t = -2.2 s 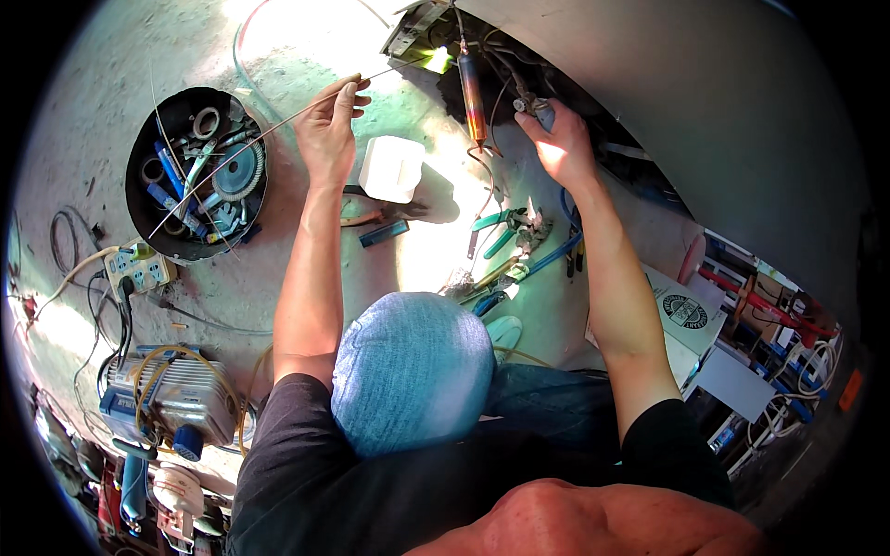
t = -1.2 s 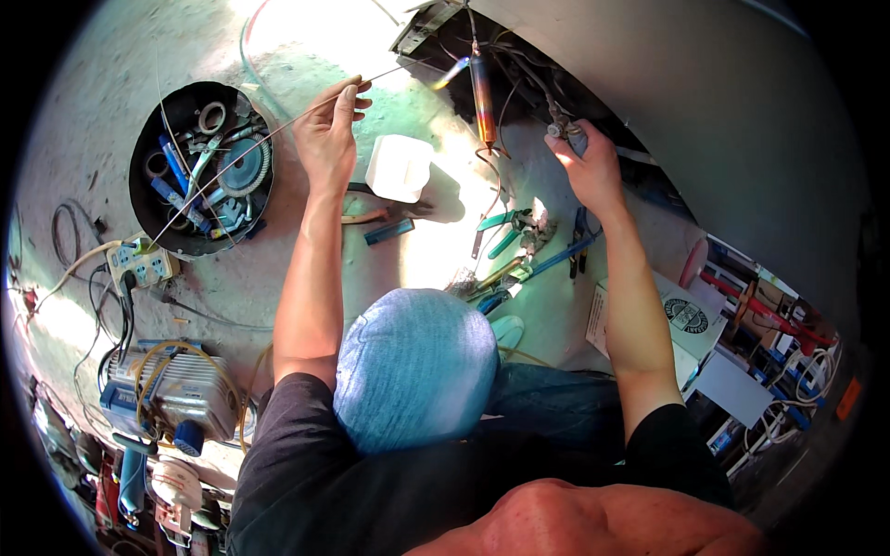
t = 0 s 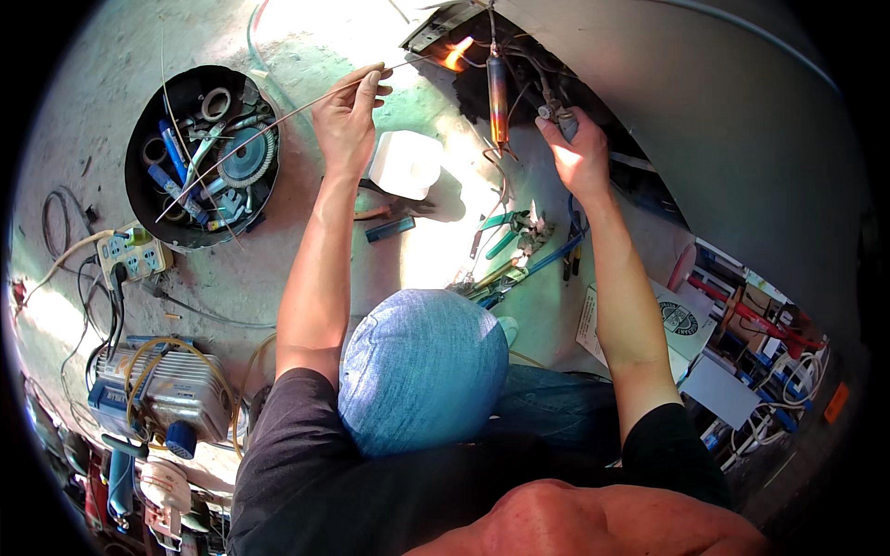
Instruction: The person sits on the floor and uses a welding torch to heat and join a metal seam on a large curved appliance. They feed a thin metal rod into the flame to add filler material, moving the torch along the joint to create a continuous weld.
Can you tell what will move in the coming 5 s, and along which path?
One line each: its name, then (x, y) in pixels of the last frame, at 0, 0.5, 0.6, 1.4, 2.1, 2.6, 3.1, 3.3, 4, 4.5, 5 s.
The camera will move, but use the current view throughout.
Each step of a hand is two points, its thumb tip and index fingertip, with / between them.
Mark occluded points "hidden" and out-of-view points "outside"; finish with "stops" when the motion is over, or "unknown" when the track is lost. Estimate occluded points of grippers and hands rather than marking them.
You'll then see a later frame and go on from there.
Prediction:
gas welding torch: (553, 106) (558, 109) (560, 109) (567, 109) (613, 155) (699, 234) (749, 284) (757, 291) (748, 308) (763, 313) (735, 295)
thin metal filler rod: (278, 121) (282, 119) (283, 118) (285, 116) (276, 132) (254, 150) (150, 239) (144, 228) (186, 138) (320, 224) (320, 224)
left hand: (375, 74)/(383, 64) (377, 76)/(386, 66) (378, 75)/(385, 65) (379, 76)/(387, 66) (358, 89)/(365, 77) (322, 104)/(326, 86) (169, 160)/(182, 131) (172, 128)/(183, 97) (189, 136)/(197, 110) (672, 335)/(644, 295) (759, 535)/outside
right hand: (541, 119)/(552, 115) (540, 120)/(551, 115) (540, 120)/(549, 115) (542, 122)/(552, 121) (587, 174)/(596, 173) (624, 234)/(638, 223) (617, 245)/(630, 237) (615, 237)/(629, 236) (607, 252)/(616, 245) (591, 241)/(601, 232) (611, 244)/(600, 245)

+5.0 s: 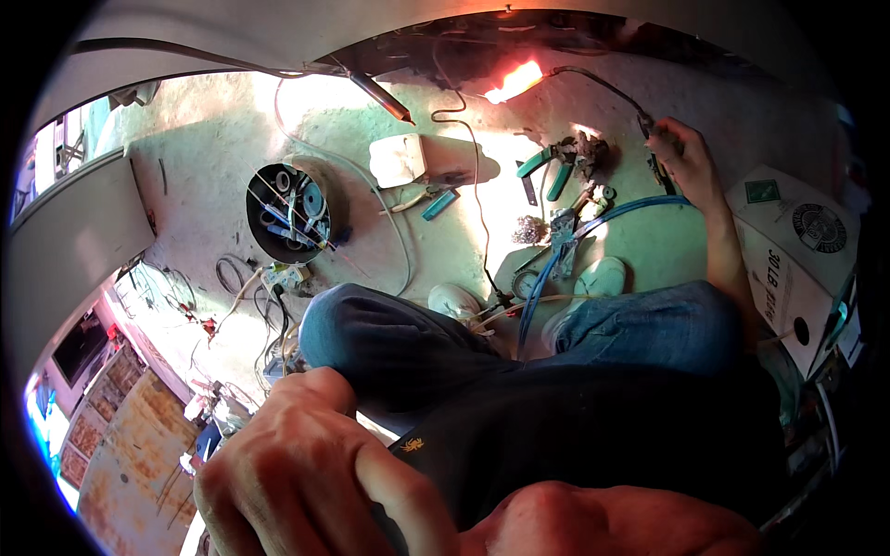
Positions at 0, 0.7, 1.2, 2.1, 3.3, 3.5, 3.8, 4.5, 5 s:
gas welding torch: (647, 126) (627, 119) (603, 150) (701, 176) (670, 172) stops
dark cloth rag: (467, 64) (467, 64) (467, 64) (467, 64) (467, 64) (487, 68) (496, 79) (407, 104) (376, 65)
left hand: outside/(267, 531) outside/(227, 488) (155, 398)/(225, 366) (243, 403)/(320, 373) (486, 342)/(503, 313) (402, 265)/(400, 240) (326, 150)/(334, 147) (397, 93)/(393, 94) (375, 74)/(374, 68)
right hand: (648, 139)/(652, 147) (633, 128)/(641, 146) (612, 170)/(637, 158) (688, 173)/(689, 178) (475, 75)/(480, 54) (480, 66)/(487, 55) (496, 76)/(494, 71) (432, 76)/(415, 83) (545, 96)/(523, 99)

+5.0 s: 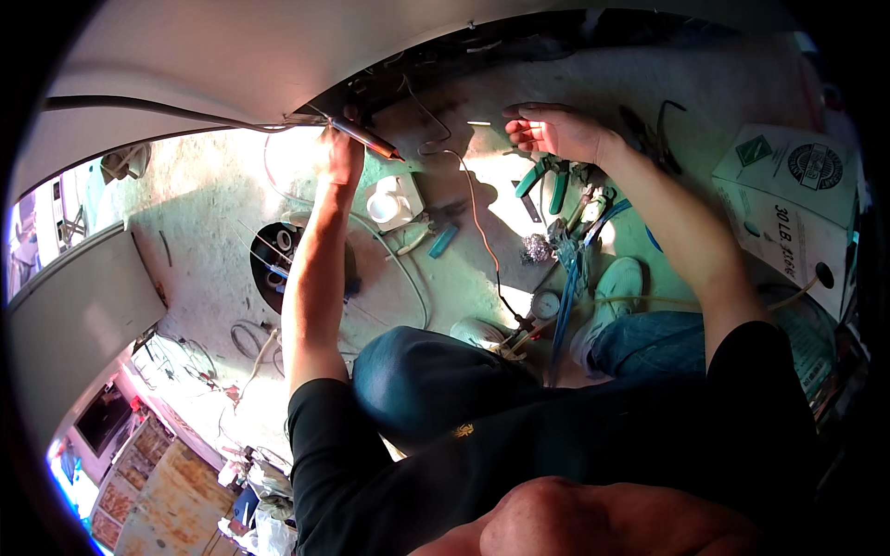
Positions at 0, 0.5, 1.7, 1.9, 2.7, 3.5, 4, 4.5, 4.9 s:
left hand: (354, 120)/(352, 115) (353, 108)/(353, 95) (336, 102)/(335, 103) (348, 95)/(345, 96) (343, 99)/(339, 90) (349, 108)/(348, 107) (353, 95)/(346, 94) (349, 93)/(344, 95) (344, 95)/(342, 98)
right hand: (523, 109)/(502, 117) (530, 122)/(511, 132) (701, 363)/(686, 323) (702, 360)/(687, 317) (710, 360)/(692, 316) (707, 351)/(691, 307) stops

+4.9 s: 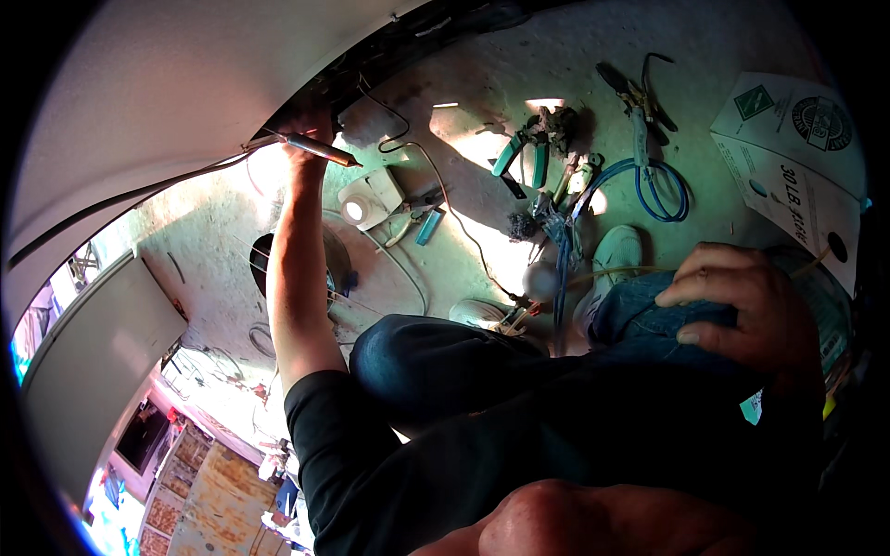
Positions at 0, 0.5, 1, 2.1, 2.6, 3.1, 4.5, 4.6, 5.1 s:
right hand: (685, 349)/(669, 300) (686, 341)/(668, 298) (684, 338)/(666, 296) (682, 337)/(667, 294) stops

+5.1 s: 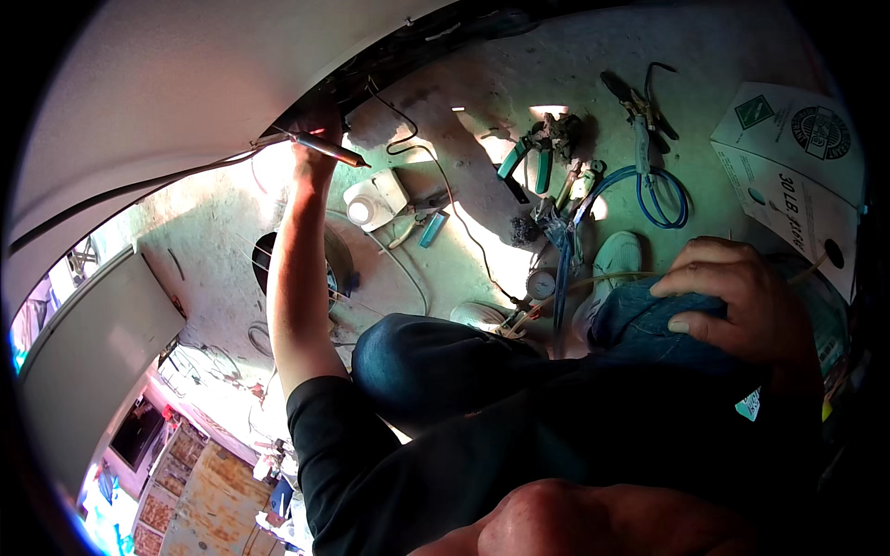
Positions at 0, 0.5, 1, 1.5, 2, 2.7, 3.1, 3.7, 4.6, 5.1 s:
left hand: (325, 105)/(324, 103) (325, 109)/(323, 105) (326, 107)/(326, 103) (325, 109)/(323, 110) (321, 107)/(321, 109) (332, 114)/(331, 110) (334, 117)/(334, 108) (337, 127)/(338, 103) (339, 124)/(338, 108) (334, 116)/(332, 112)

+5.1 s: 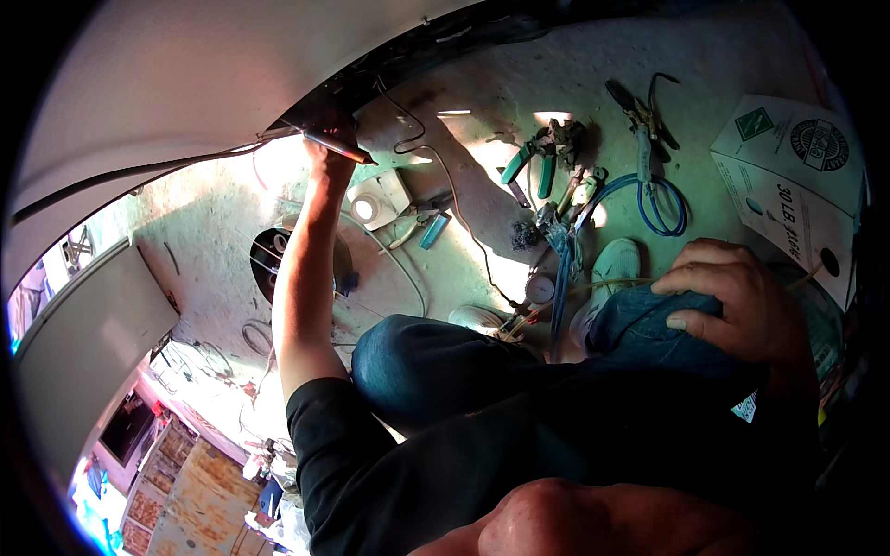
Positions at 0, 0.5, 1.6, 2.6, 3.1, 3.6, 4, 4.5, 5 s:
dark cloth rag: (338, 103) (335, 102) (331, 102) (329, 104) (329, 103) (326, 128) (352, 112) (357, 102) (354, 97)
left hand: (343, 112)/(340, 108) (341, 109)/(341, 111) (336, 103)/(339, 96) (336, 105)/(340, 98) (346, 116)/(344, 104) (341, 136)/(335, 131) (358, 118)/(351, 114) (357, 101)/(351, 87) (357, 98)/(351, 72)

